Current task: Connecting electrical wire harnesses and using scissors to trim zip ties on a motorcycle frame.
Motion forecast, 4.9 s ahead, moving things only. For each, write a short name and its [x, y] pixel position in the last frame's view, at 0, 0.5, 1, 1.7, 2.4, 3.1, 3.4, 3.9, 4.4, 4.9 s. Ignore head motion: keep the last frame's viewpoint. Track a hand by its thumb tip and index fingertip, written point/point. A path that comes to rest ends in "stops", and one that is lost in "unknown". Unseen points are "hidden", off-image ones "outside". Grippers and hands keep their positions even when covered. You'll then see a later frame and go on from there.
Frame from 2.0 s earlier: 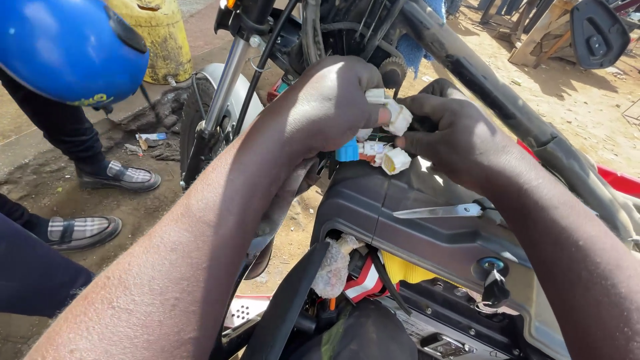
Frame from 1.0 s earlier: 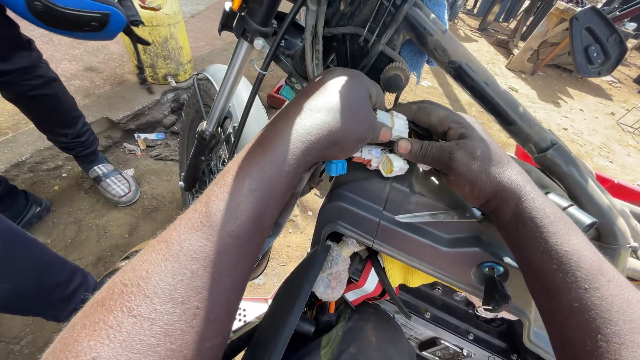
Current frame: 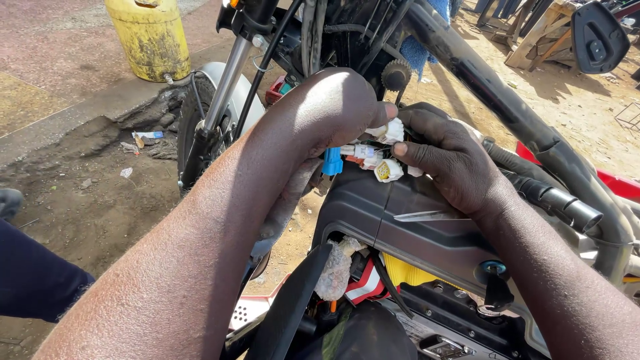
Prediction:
grey-handled metal scissors: [438, 216] [438, 216] [438, 216] [438, 216] [438, 216] [438, 216] [438, 216] [438, 216] [438, 216] [421, 235]
wire harness with blue, white and orange connectors: [352, 152] [353, 154] [363, 144] [374, 150] [374, 148] [375, 148] [372, 146] [378, 151] [393, 155] [395, 158]
black-sleeved wire harness with yellow-faced white connectors: [394, 155] [407, 149] [406, 151] [410, 158] [412, 161] [415, 159] [427, 153] [419, 153] [429, 149] [419, 152]
left hand: [395, 107]/[356, 132] [427, 119]/[349, 119] [340, 118]/[360, 120] [387, 113]/[366, 130] [371, 120]/[350, 118] [370, 125]/[356, 137] [343, 119]/[358, 112] [374, 151]/[374, 132] [382, 161]/[365, 153] [385, 161]/[378, 156]
right hand: [397, 147]/[379, 121] [420, 153]/[415, 125] [427, 137]/[399, 115] [409, 132]/[393, 126] [394, 140]/[391, 137] [405, 136]/[417, 153] [407, 143]/[416, 137] [395, 156]/[392, 137] [441, 135]/[440, 97] [470, 234]/[454, 214]

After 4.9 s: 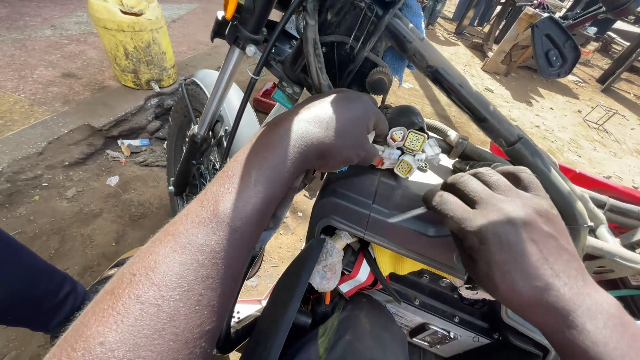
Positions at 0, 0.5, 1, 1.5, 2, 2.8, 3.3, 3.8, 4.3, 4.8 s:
grey-handled metal scissors: [410, 224] [395, 240] [381, 256] [373, 248] [373, 249] [373, 245] [372, 248] [373, 251] [373, 248] [383, 278]
wire harness with blue, white and orange connectors: [382, 157] [351, 169] [362, 172] [364, 176] [364, 176] [364, 176] [364, 174] [366, 176] [363, 177] [361, 154]
left hand: [373, 160]/[366, 155] [363, 154]/[352, 158] [358, 156]/[364, 158] [362, 158]/[372, 157] [359, 166]/[376, 154] [373, 153]/[378, 151] [367, 163]/[374, 154] [367, 158]/[368, 155] [361, 158]/[361, 158] [351, 112]/[346, 124]
right hand: [450, 222]/[436, 205] [467, 232]/[456, 208] [381, 207]/[364, 212] [368, 196]/[364, 201] [372, 196]/[364, 190] [373, 192]/[368, 191] [374, 193]/[367, 187] [374, 196]/[365, 184] [374, 195]/[369, 189] [375, 226]/[363, 202]

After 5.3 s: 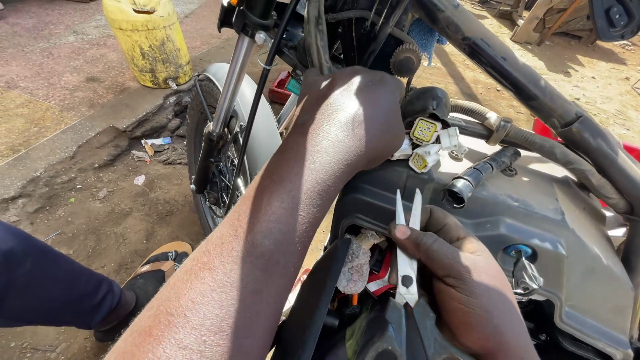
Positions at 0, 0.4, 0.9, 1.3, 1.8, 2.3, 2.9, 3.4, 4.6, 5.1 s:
grey-handled metal scissors: [406, 288] [404, 253] [378, 225] [389, 220] [394, 213] [385, 210] [401, 201] [398, 197] hidden hidden
wire harness with blue, white and orange connectors: [400, 150] [401, 145] [391, 138] [399, 135] [399, 139] [359, 161] [404, 134] [403, 135] [338, 136] [339, 116]
black-sleeved wire harness with yellow-faced white connectors: [426, 136] [426, 136] [426, 136] [436, 111] [436, 108] [438, 111] [433, 103] [427, 103] [431, 136] [431, 136]
left hand: [375, 118]/[388, 123] [394, 157]/[383, 151] [407, 134]/[379, 139] [410, 137]/[377, 137] [391, 145]/[373, 138] [397, 143]/[376, 129] [403, 160]/[365, 160] [401, 164]/[370, 157] [308, 136]/[324, 146] [346, 125]/[335, 143]
right hand: [398, 232]/[387, 207] [400, 200]/[395, 153] [407, 152]/[406, 157] [422, 141]/[410, 151] [433, 136]/[422, 145] [425, 144]/[424, 149] [429, 137]/[408, 120] [429, 142]/[406, 124] unknown

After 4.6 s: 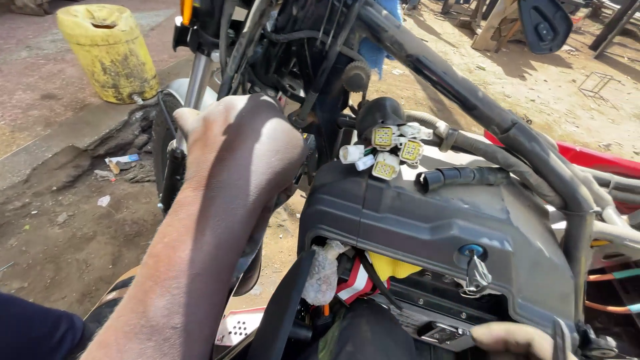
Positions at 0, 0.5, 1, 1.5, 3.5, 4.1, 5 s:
grey-handled metal scissors: hidden hidden hidden [622, 198] outside stops
wire harness with blue, white and orange connectors: [298, 150] [310, 132] [307, 149] [304, 139] [386, 152] [282, 115] [282, 115]
black-sleeved wire harness with yellow-faced white connectors: [386, 144] [386, 144] [386, 144] [386, 144] [386, 144] [403, 127] [405, 134]
left hand: [264, 153]/[283, 162] [302, 140]/[293, 158] [303, 134]/[292, 156] [291, 145]/[279, 162] [358, 144]/[355, 161] [365, 143]/[360, 115] [378, 155]/[352, 158]

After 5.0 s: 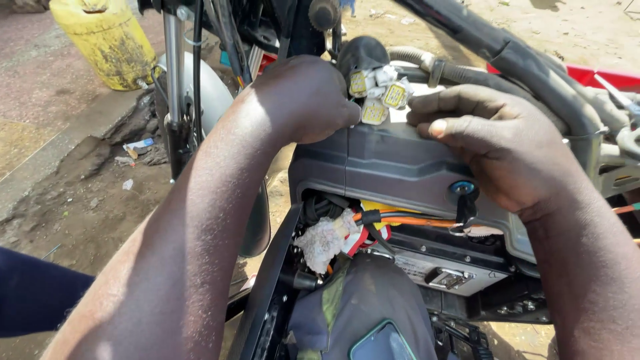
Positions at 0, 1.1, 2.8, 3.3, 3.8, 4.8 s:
keys on a ring: [465, 210] [468, 209] hidden hidden hidden [527, 148]
left hand: [347, 113]/[326, 120] [351, 117]/[328, 129] [323, 106]/[331, 111] [325, 119]/[337, 111] [349, 106]/[337, 108] [315, 115]/[329, 125]
right hand: [431, 130]/[416, 105] [461, 214]/[491, 249] [497, 230]/[498, 230] unknown

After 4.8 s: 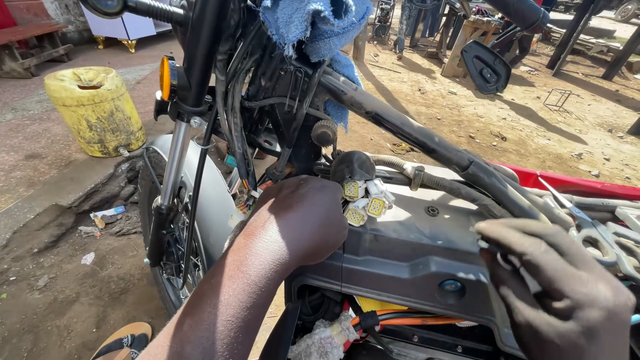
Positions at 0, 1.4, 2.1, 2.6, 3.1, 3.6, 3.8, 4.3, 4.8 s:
wire harness with blue, white and orange connectors: [250, 195] [255, 200] [331, 176] [317, 189] [305, 192] [331, 178] [329, 185] [337, 182] [340, 183]
black-sleeved wire harness with yellow-faced white connectors: [360, 196] [364, 191] [373, 188] [370, 192] [366, 193] [360, 195] [359, 197] [365, 193] [381, 183]
keys on a ring: [505, 260] hidden hidden hidden hidden hidden hidden [459, 233] [459, 233]
left hand: [318, 217]/[327, 222] [267, 171]/[262, 165] [314, 164]/[334, 145] [326, 124]/[323, 139] [317, 163]/[324, 154] [329, 113]/[336, 140] [337, 151]/[334, 169] [355, 148]/[369, 163] [346, 158]/[329, 187]
right hand: [490, 255]/[480, 228] [367, 194]/[371, 189] [367, 190]/[376, 169] [396, 222]/[373, 167] [392, 215]/[375, 170] [373, 199]/[385, 193] [378, 200]/[392, 196] [355, 169]/[364, 158] [386, 155]/[392, 153]

